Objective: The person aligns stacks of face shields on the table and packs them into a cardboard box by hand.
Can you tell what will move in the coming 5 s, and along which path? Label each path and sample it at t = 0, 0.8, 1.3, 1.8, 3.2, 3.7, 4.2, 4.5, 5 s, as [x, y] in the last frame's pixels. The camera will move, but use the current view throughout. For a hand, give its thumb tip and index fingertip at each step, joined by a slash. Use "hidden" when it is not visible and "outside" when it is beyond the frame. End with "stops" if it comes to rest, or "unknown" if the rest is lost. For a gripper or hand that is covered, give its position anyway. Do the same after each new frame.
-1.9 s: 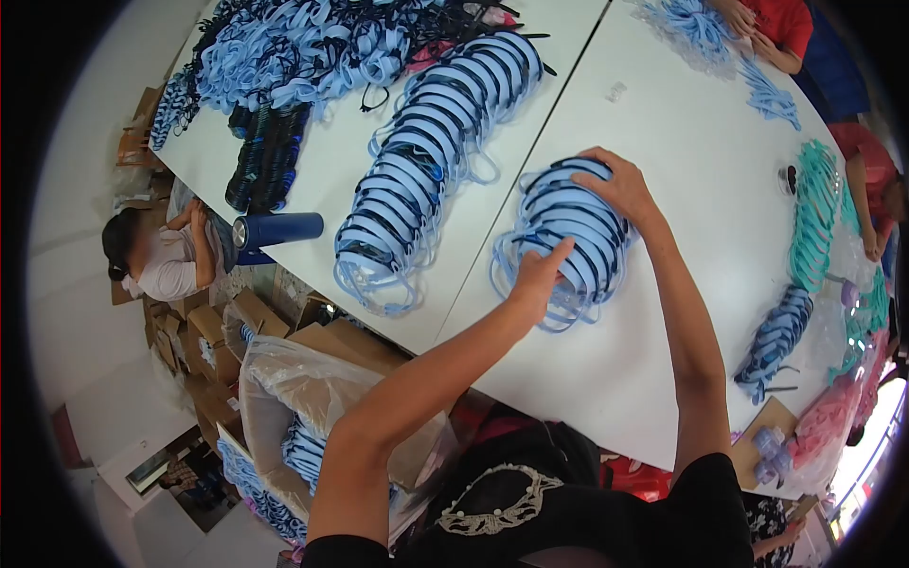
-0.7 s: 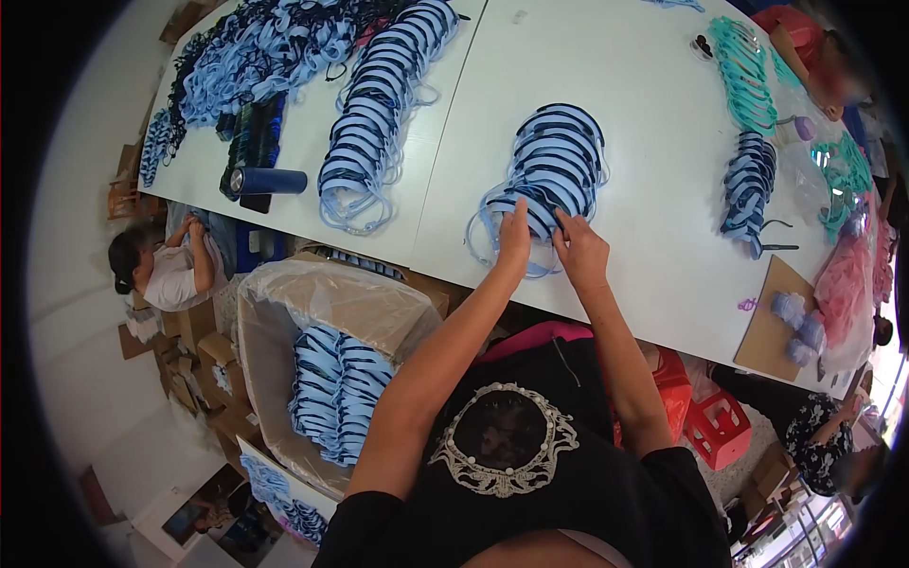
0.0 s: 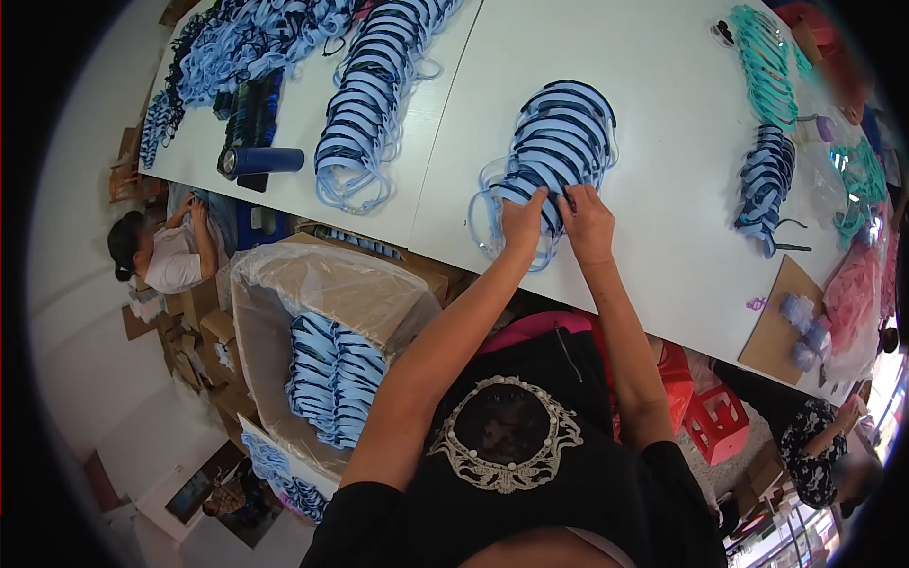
stack of blue face shields: [557, 156] [556, 158] [556, 156] [554, 157] [551, 167] [551, 175] [545, 168] stops
left hand: [542, 186]/[527, 183] [544, 180]/[535, 185] [544, 181]/[535, 185] [541, 185]/[533, 190] [546, 178]/[542, 188] [552, 199]/[545, 193] [549, 171]/[551, 193] [544, 174]/[545, 191] [554, 178]/[544, 170]
right hand: [565, 194]/[572, 189] [575, 164]/[590, 144] [562, 142]/[568, 113] [560, 151]/[576, 139] [576, 139]/[578, 129] [578, 148]/[580, 130] [548, 122]/[552, 105] [545, 118]/[555, 94] [550, 119]/[575, 110]

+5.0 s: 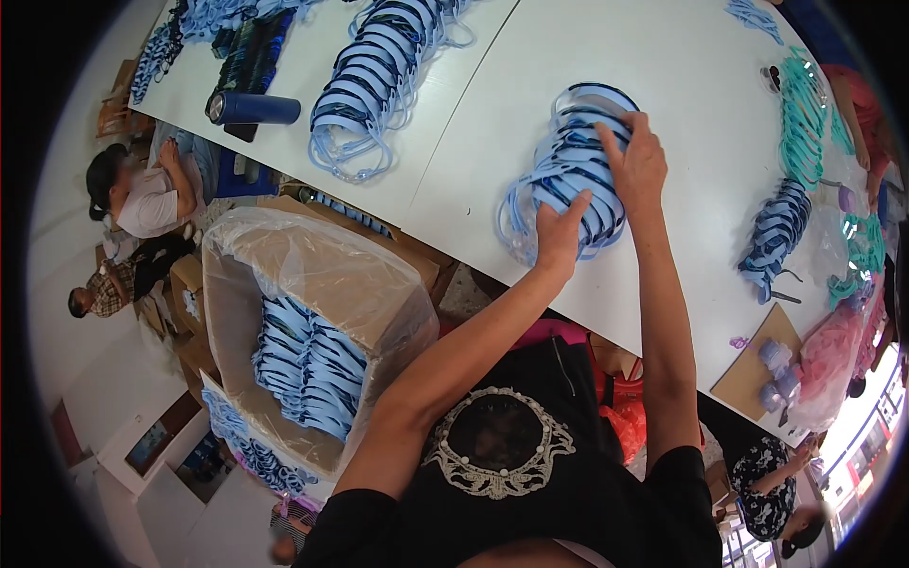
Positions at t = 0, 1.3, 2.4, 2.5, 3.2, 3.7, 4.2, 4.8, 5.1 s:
stack of blue face shields: [579, 170] [571, 252] [244, 353] [249, 351] [256, 401] [251, 369] [268, 311] [234, 341] [232, 326]
left hand: [585, 191]/[573, 178] [547, 331]/[518, 289] [228, 391]/[247, 367] [234, 386]/[253, 367] [230, 411]/[242, 391] [262, 368]/[243, 334] [281, 314]/[269, 289] [229, 353]/[208, 342] [252, 334]/[220, 316]
right hand: [596, 127]/[623, 123] [637, 260]/[673, 214] [218, 370]/[202, 317] [225, 366]/[211, 315] [278, 391]/[291, 384] [270, 392]/[271, 391] [275, 328]/[279, 328] [262, 372]/[267, 373] [229, 307]/[209, 283]

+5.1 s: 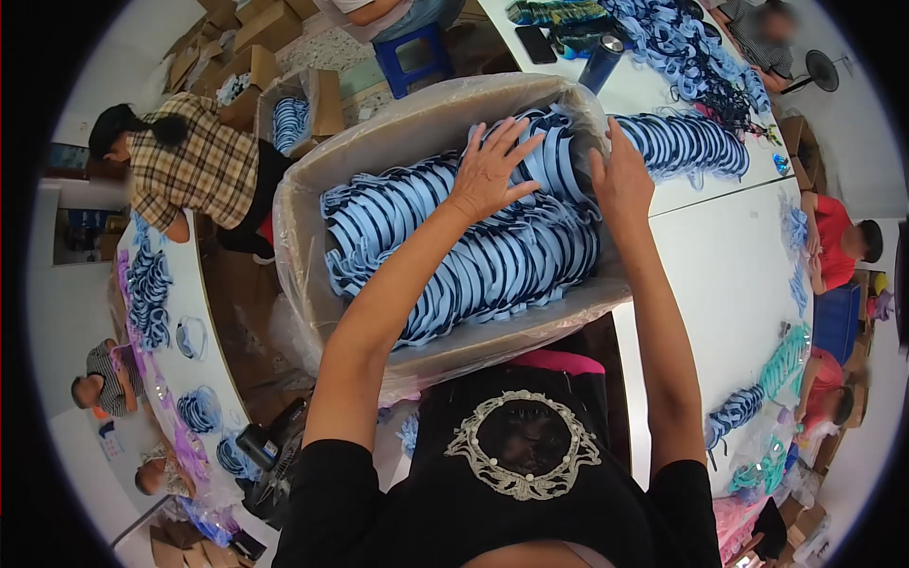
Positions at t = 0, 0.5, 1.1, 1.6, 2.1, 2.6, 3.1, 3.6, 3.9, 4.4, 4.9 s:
stack of blue face shields: [540, 156] [535, 154] [513, 160] [501, 171] [513, 172] [530, 173] [516, 187] [525, 164] [528, 168] [510, 178] [490, 188]
plastic-lined cardboard box: [454, 234] [451, 227] [432, 228] [416, 206] [430, 224] [448, 230] [463, 227] [474, 206] [473, 208] [470, 222] [456, 261]
left hand: [537, 182]/[541, 136] [547, 173]/[548, 135] [314, 256]/[291, 241] [305, 256]/[300, 258] [318, 264]/[303, 257] [310, 267]/[303, 259] [300, 295]/[302, 282] [335, 396]/[340, 388] [353, 361]/[358, 355] [353, 302]/[355, 300] [356, 370]/[358, 367]
right hand: [593, 155]/[610, 128] [591, 153]/[599, 144] [588, 179]/[597, 164] [632, 202]/[628, 192] [605, 193]/[603, 186] [630, 204]/[630, 201] [619, 189]/[624, 176] [606, 180]/[609, 169] [610, 187]/[609, 175] [609, 187]/[610, 180] [592, 189]/[589, 179]

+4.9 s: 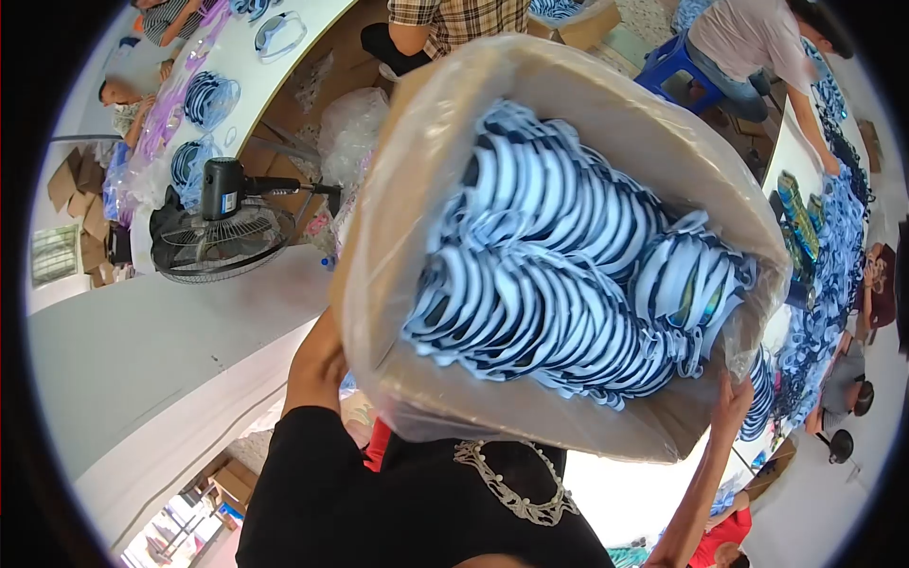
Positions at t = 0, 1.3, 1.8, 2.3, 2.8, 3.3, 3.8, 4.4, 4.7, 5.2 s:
stack of blue face shields: [690, 281] [396, 218] [372, 208] [379, 206] [381, 198] [404, 243] [569, 294] [698, 343] [690, 343] [711, 330]
plastic-lined cardboard box: [557, 256] [375, 313] [385, 306] [385, 308] [396, 308] [393, 322] [432, 301] [590, 315] [595, 325] [595, 325]
left hand: [383, 237]/[385, 234] [340, 317]/[345, 310] [339, 306]/[343, 301] [334, 303]/[339, 298] [332, 300]/[336, 293] [331, 272]/[339, 263] [319, 237]/[329, 227] [320, 189]/[330, 186] [232, 148]/[242, 127] [715, 410]/[753, 395]
right hand: [727, 371]/[730, 361] [439, 172]/[429, 148] [445, 158]/[444, 139] [462, 166]/[467, 157] [516, 223]/[523, 218] [507, 434]/[512, 431] [586, 457]/[602, 454] [698, 446]/[719, 448] [692, 415]/[706, 410] [703, 363]/[716, 362]

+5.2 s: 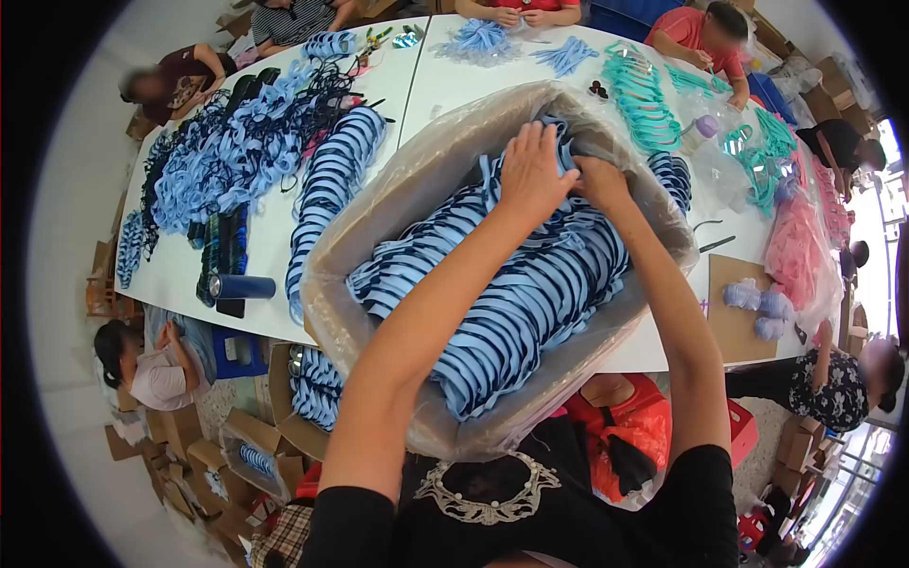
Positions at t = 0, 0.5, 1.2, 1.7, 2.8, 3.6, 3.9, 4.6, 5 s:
stack of blue face shields: [533, 170] [525, 170] [533, 177] [535, 194] stops
stack of blue face shields: [318, 224] [318, 224] [318, 224] [318, 224] [303, 275] [313, 270] [312, 273] [324, 259] [337, 262]
left hand: [573, 172]/[555, 128] [557, 166]/[532, 136] [511, 219]/[477, 174] [375, 196]/[377, 172] [314, 292]/[334, 300] [316, 284]/[335, 293] [317, 283]/[334, 295] [319, 275]/[336, 289] [335, 269]/[345, 290]
right hand: [567, 180]/[576, 164] [553, 160]/[562, 160] [534, 238]/[510, 180] [524, 220]/[499, 177] [315, 291]/[305, 287] [336, 248]/[320, 254] [329, 248]/[319, 250] [337, 215]/[339, 190] [338, 239]/[342, 205]

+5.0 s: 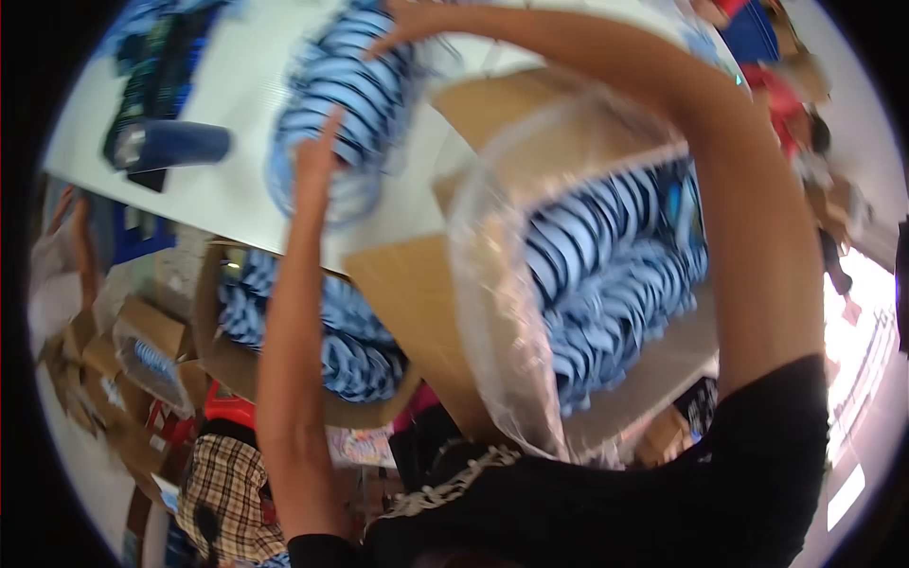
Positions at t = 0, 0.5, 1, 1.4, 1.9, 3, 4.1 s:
stack of blue face shields: [344, 99] [348, 115] outside hidden [695, 333] [628, 284] [574, 243]
left hand: [343, 113]/[341, 151] [346, 133]/[333, 173] outside/[232, 43] unknown
right hand: [364, 60]/[380, 7] [356, 101]/[375, 48] outside [882, 372]/[832, 225] [670, 419]/[639, 406] [593, 343]/[554, 360] [642, 225]/[640, 193]

